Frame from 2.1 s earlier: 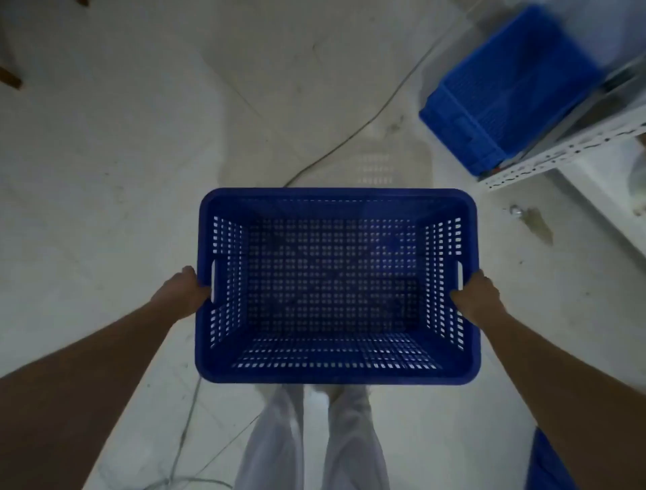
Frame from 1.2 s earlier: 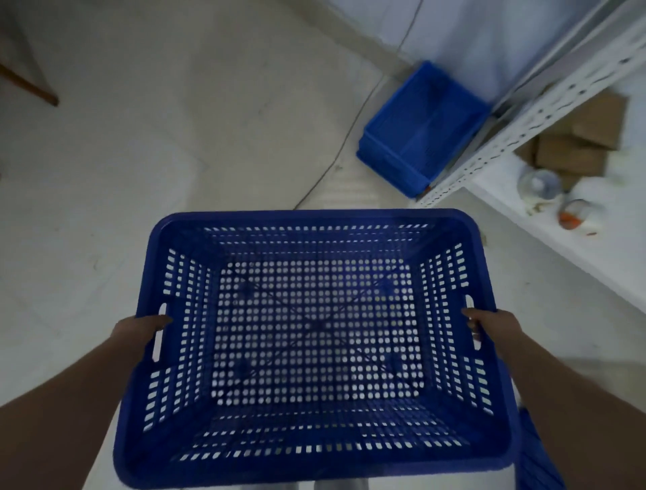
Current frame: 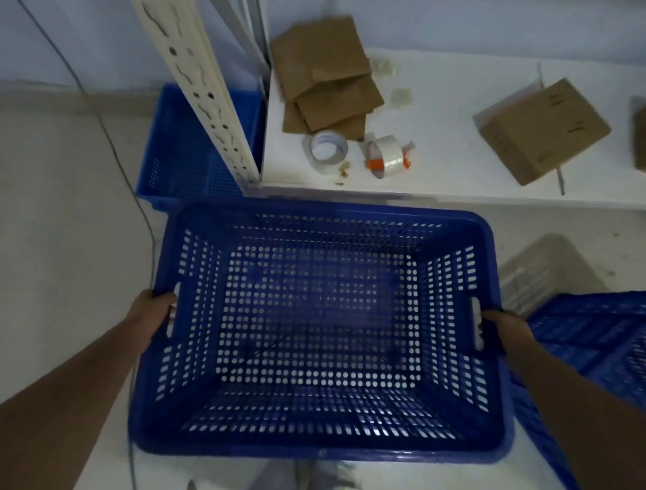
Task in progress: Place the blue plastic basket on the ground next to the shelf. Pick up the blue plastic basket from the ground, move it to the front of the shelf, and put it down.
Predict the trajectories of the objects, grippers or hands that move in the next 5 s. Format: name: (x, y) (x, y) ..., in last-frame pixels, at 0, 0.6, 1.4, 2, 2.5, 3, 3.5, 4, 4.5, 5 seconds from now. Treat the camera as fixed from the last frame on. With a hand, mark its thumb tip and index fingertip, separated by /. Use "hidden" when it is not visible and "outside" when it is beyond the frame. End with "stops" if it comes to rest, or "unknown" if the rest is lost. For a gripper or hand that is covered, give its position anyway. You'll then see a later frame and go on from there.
blue perforated plastic basket: (321, 325) (322, 306) (317, 292) (328, 282) stops
blue perforated plastic basket: (596, 354) (596, 354) (596, 354) (596, 354) (596, 354) (596, 354) (596, 354) (596, 354) (611, 416) (595, 414)
left hand: (172, 299)/(166, 301) (195, 275)/(189, 278) (208, 280)/(202, 288) (365, 313)/(350, 324) outside outside outside outside outside outside/(624, 333)
right hand: (482, 316)/(482, 320) (459, 280)/(452, 283) (444, 292)/(459, 282) (573, 393)/(560, 368) unknown

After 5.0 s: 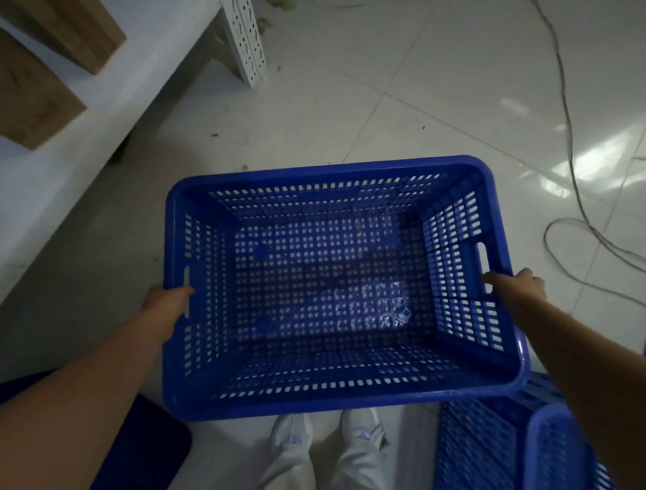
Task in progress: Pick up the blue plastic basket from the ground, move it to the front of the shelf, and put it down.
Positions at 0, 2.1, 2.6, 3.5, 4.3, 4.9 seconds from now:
blue perforated plastic basket: (335, 286) hidden hidden outside outside outside

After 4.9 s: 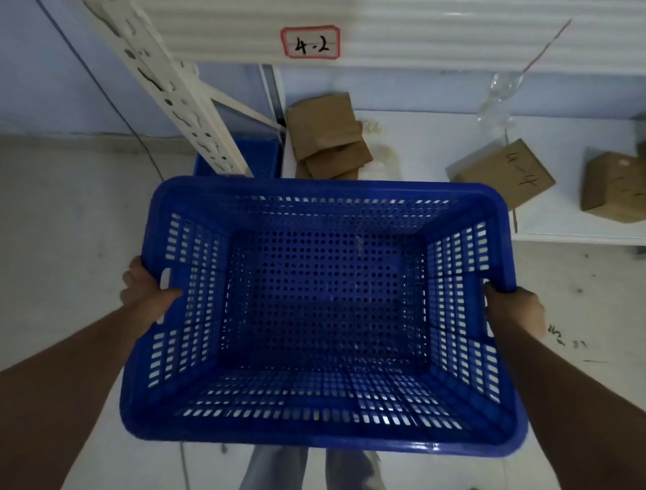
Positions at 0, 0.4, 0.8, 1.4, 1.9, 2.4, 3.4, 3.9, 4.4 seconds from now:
blue perforated plastic basket: (325, 308) (326, 318) (323, 307) (324, 297) (359, 281) (359, 281) (359, 281) (359, 281) hidden
left hand: (183, 289)/(139, 260) (189, 348)/(152, 312) (274, 409)/(260, 413) (280, 408)/(274, 398) (265, 400)/(248, 406) (352, 349)/(313, 348) unknown
right hand: (490, 287)/(489, 302) (475, 376)/(517, 348) (361, 404)/(373, 428) (363, 424)/(373, 428) (379, 434)/(376, 431) outside unknown

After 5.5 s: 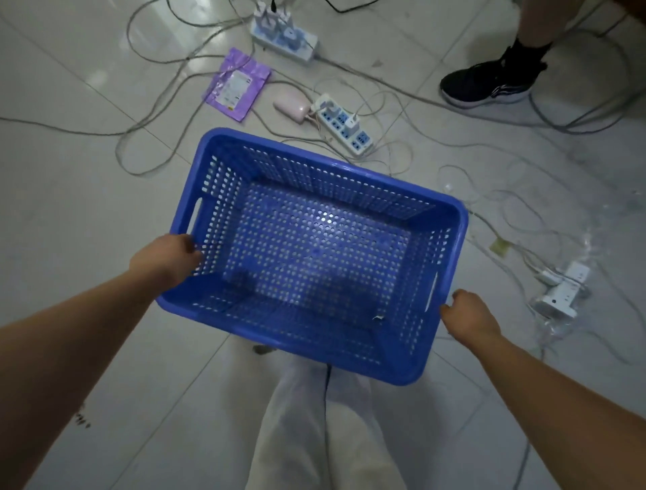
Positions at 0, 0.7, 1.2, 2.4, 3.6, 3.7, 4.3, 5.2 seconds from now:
lighter blue perforated plastic basket: (315, 255) (314, 253) (315, 258) (70, 286) hidden hidden hidden outside
left hand: (198, 249)/(191, 252) (196, 228)/(179, 227) (192, 228)/(179, 228) unknown
right hand: (444, 304)/(448, 311) (436, 272)/(438, 281) (437, 275)/(438, 281) unknown

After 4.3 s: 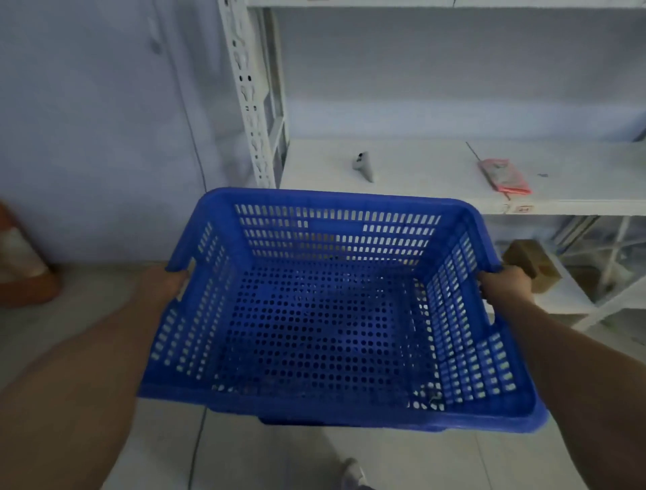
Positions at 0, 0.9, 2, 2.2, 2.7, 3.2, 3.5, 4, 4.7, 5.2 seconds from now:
lighter blue perforated plastic basket: (338, 315) (329, 287) (326, 280) (324, 279) (321, 281) (327, 277) (327, 274) (326, 273) (326, 272) (326, 264)
left hand: (188, 272)/(182, 280) (207, 261)/(197, 260) (204, 256)/(201, 257) (205, 256)/(203, 254) (205, 256)/(200, 257) (207, 258)/(201, 258) (209, 258)/(202, 257) (209, 256)/(203, 256) (230, 267)/(197, 254) (322, 308)/(308, 319)
right hand: (476, 275)/(484, 283) (447, 251)/(451, 246) (444, 249)/(448, 244) (443, 249)/(451, 247) (441, 253)/(450, 251) (441, 246)/(449, 243) (439, 244)/(448, 243) (440, 245)/(450, 244) (427, 265)/(446, 242) (344, 308)/(360, 324)

